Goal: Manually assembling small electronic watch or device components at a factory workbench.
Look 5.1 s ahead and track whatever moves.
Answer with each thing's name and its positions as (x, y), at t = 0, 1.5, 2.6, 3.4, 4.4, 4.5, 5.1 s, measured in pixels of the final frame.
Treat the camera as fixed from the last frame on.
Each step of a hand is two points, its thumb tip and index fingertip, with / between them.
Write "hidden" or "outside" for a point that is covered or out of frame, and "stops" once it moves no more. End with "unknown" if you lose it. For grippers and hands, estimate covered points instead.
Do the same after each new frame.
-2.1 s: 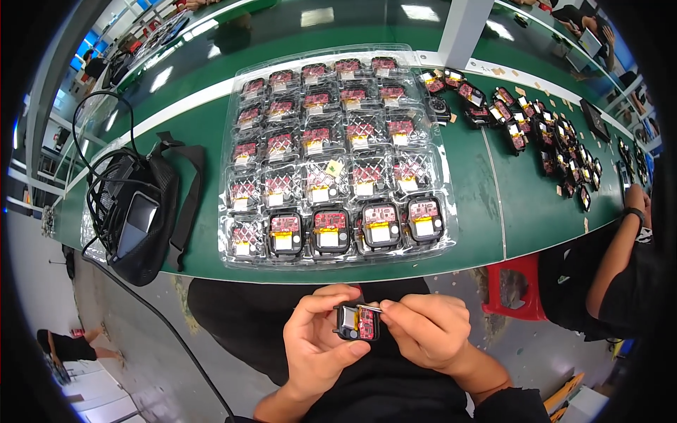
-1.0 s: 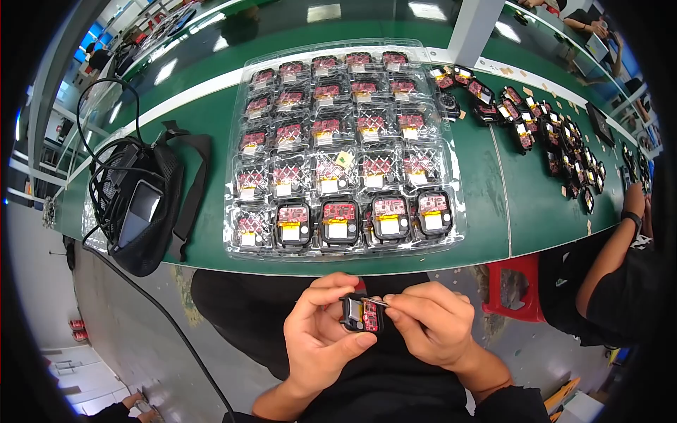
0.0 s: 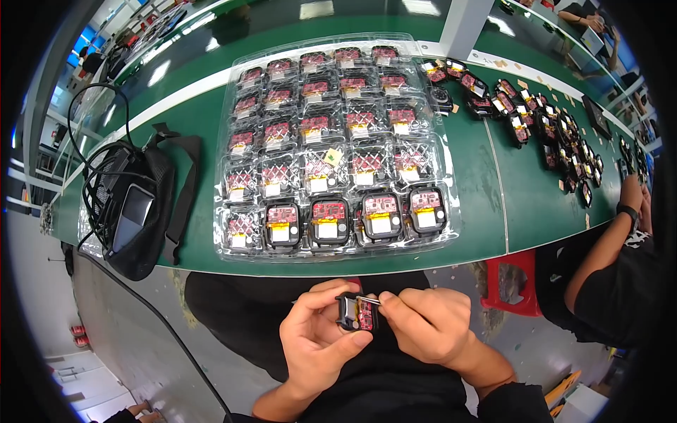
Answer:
metal tweezers: (371, 300) (437, 278) (360, 335) (383, 351) (363, 327) (366, 325) (396, 318)
open black watch case with red circuit board: (358, 313) (316, 340) (335, 360) (309, 377) (344, 344) (346, 341) (367, 340)
left hand: (369, 337)/(342, 290) (341, 372)/(292, 314) (356, 386)/(317, 336) (302, 408)/(296, 350) (361, 374)/(326, 318) (365, 373)/(328, 317) (381, 368)/(358, 315)
right hand: (389, 305)/(388, 294) (431, 288)/(443, 272) (368, 336)/(371, 322) (380, 349)/(387, 335) (369, 330)/(374, 321) (369, 329)/(375, 319) (376, 328)/(368, 299)

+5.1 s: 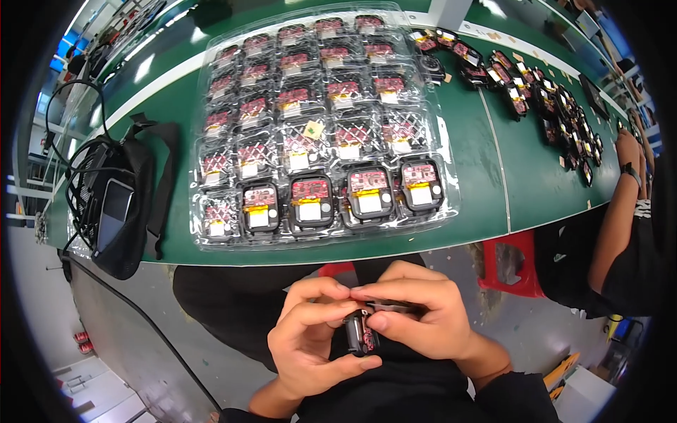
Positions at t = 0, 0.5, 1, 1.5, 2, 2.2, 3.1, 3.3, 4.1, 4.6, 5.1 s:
metal tweezers: (391, 307) (401, 304) (398, 310) (400, 316) (394, 323) (391, 321) (394, 294) (393, 293) (394, 293) (387, 297) (417, 299)
open black watch case with red circuit board: (361, 332) (357, 325) (356, 326) (354, 329) (355, 329) (351, 331) (349, 303) stops
left hand: (377, 361)/(349, 305) (372, 357)/(350, 299) (368, 356)/(349, 300) (358, 362)/(355, 302) (358, 363)/(357, 302) (354, 365)/(355, 305) (353, 317)/(360, 307) (360, 314)/(358, 305) (361, 308)/(362, 302) (354, 310)/(350, 302) (340, 310)/(342, 297)
right hand: (370, 318)/(359, 286) (373, 321)/(365, 307) (378, 323)/(366, 313) (382, 328)/(373, 320) (383, 327)/(374, 318) (380, 332)/(372, 321) (372, 311)/(372, 312) (373, 307)/(374, 306) (378, 306)/(377, 304) (372, 309)/(376, 308) (406, 297)/(409, 287)

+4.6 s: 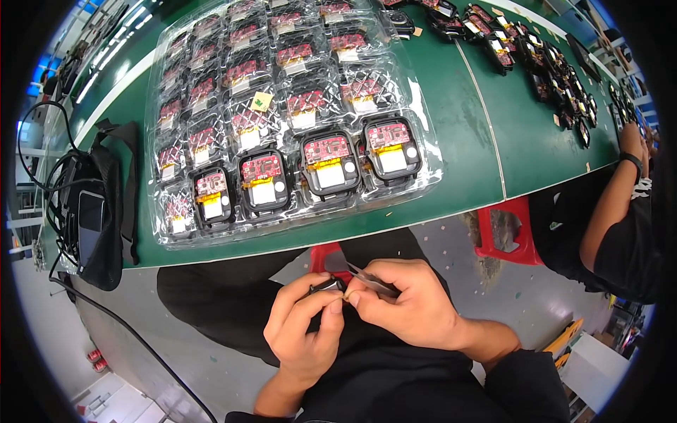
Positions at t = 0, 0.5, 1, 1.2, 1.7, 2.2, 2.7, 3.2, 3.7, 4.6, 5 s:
metal tweezers: (372, 281) (406, 283) (369, 318) (362, 305) (360, 299) (358, 295) (361, 294) (356, 291) stops
open black watch case with red circuit board: (328, 288) (329, 292) (334, 305) (331, 313) (331, 313) (331, 309) (326, 303) stops
left hand: (338, 298)/(333, 290) (322, 300)/(324, 285) (327, 327)/(319, 263) (329, 337)/(321, 275) (338, 342)/(321, 284) (347, 339)/(323, 282) (343, 332)/(319, 278) (345, 328)/(317, 278) (345, 331)/(318, 280) (349, 329)/(316, 284) (355, 327)/(317, 285)
right hand: (357, 296)/(362, 294) (393, 280)/(396, 269) (381, 315)/(381, 301) (385, 304)/(381, 297) (379, 303)/(376, 293) (379, 298)/(378, 290) (380, 300)/(380, 290) (381, 295)/(376, 288) (372, 299)/(372, 291) stops

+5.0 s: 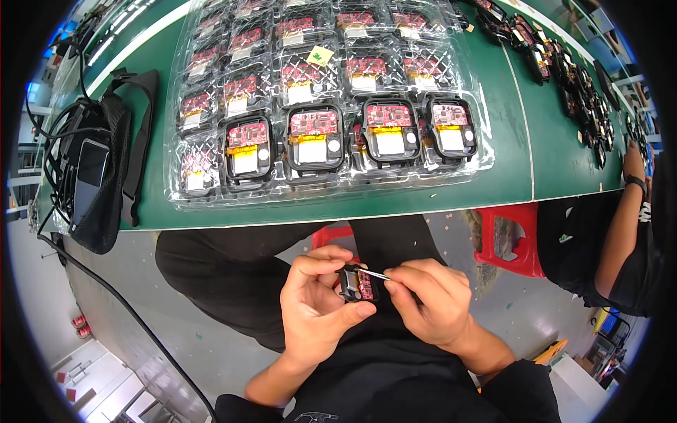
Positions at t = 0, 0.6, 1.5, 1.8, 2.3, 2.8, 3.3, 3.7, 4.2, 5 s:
metal tweezers: (376, 275) (421, 291) (498, 121) (509, 73) (510, 116) (498, 209) (440, 349) (388, 284) (403, 278) (418, 284)
open black watch case with red circuit board: (358, 283) (321, 317) (198, 172) (214, 161) (212, 165) (197, 165) stops
open black watch case with red circuit board: hidden hidden hidden hidden (514, 96) (535, 121) (388, 305) (338, 295) (358, 305) (377, 310)
open black watch case with red circuit board: hidden hidden hidden hidden (521, 72) (508, 91) stops
left hand: (374, 313)/(338, 265) (342, 352)/(288, 295) (242, 204)/(198, 168) (260, 198)/(212, 157) (261, 201)/(210, 162) (293, 276)/(234, 232) (371, 340)/(360, 247) (311, 342)/(312, 257) (305, 353)/(331, 270) (360, 339)/(387, 266)
right hand: (389, 280)/(394, 272) (420, 292)/(432, 279) (502, 194)/(516, 180) (507, 79)/(523, 38) (504, 115)/(517, 92) (522, 137)/(545, 123) (377, 349)/(413, 289) (378, 294)/(393, 266) (384, 297)/(381, 265) (396, 300)/(406, 272)

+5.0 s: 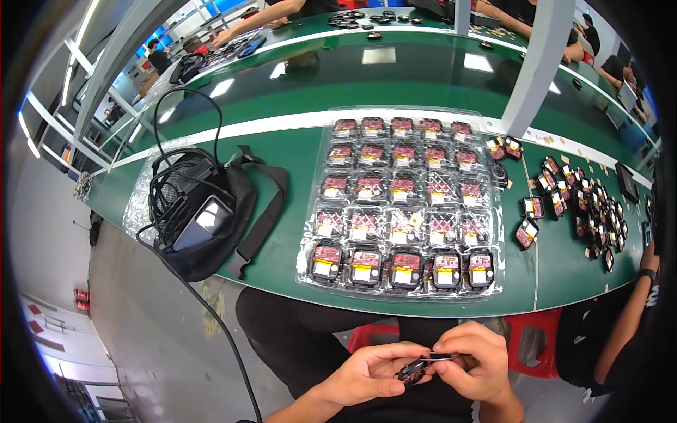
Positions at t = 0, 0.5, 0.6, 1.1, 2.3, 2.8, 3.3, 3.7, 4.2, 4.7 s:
metal tweezers: (443, 356) hidden hidden hidden hidden hidden (433, 345) (392, 346) (414, 353) (412, 347)
open black watch case with red circuit board: (414, 371) (393, 384) hidden hidden hidden hidden (359, 344) (375, 355) (399, 363) (403, 357)
left hand: (398, 388)/(425, 346) (386, 409)/(406, 375) (386, 414)/(409, 384) unknown
right hand: (427, 366)/(437, 348) (470, 353)/(484, 337) (512, 349)/(528, 329) (551, 305)/(577, 293) (571, 312)/(588, 294) (569, 308)/(583, 289) (440, 345)/(443, 335) (417, 354)/(407, 341) (434, 357)/(430, 346) (435, 355)/(432, 344)

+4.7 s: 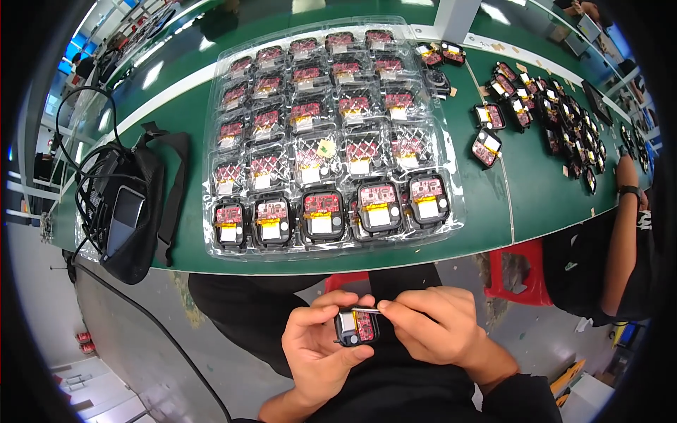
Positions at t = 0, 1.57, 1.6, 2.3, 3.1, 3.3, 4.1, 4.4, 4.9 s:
metal tweezers: (368, 310) (498, 192) (500, 194) (451, 336) (374, 303) (370, 299) (376, 301) stops
open black watch case with red circuit board: (357, 327) (232, 165) (235, 165) (231, 170) stops
open black watch case with red circuit board: (486, 147) (486, 181) (488, 182) (412, 336) (340, 320) (348, 320) (360, 320) (361, 321) (364, 315)
left hand: (373, 357)/(331, 312) (298, 228)/(228, 167) (300, 226)/(229, 166) (390, 346)/(396, 280) (352, 350)/(324, 293) (357, 351)/(332, 295) (367, 351)/(347, 295) (368, 350)/(344, 292) (367, 339)/(347, 279)
right hand: (401, 314)/(391, 305) (478, 196)/(498, 166) (478, 198)/(499, 167) (407, 357)/(425, 298) (388, 299)/(384, 292) (392, 298)/(386, 289) (389, 308)/(390, 293) (388, 305)/(392, 290) (392, 301)/(396, 287)

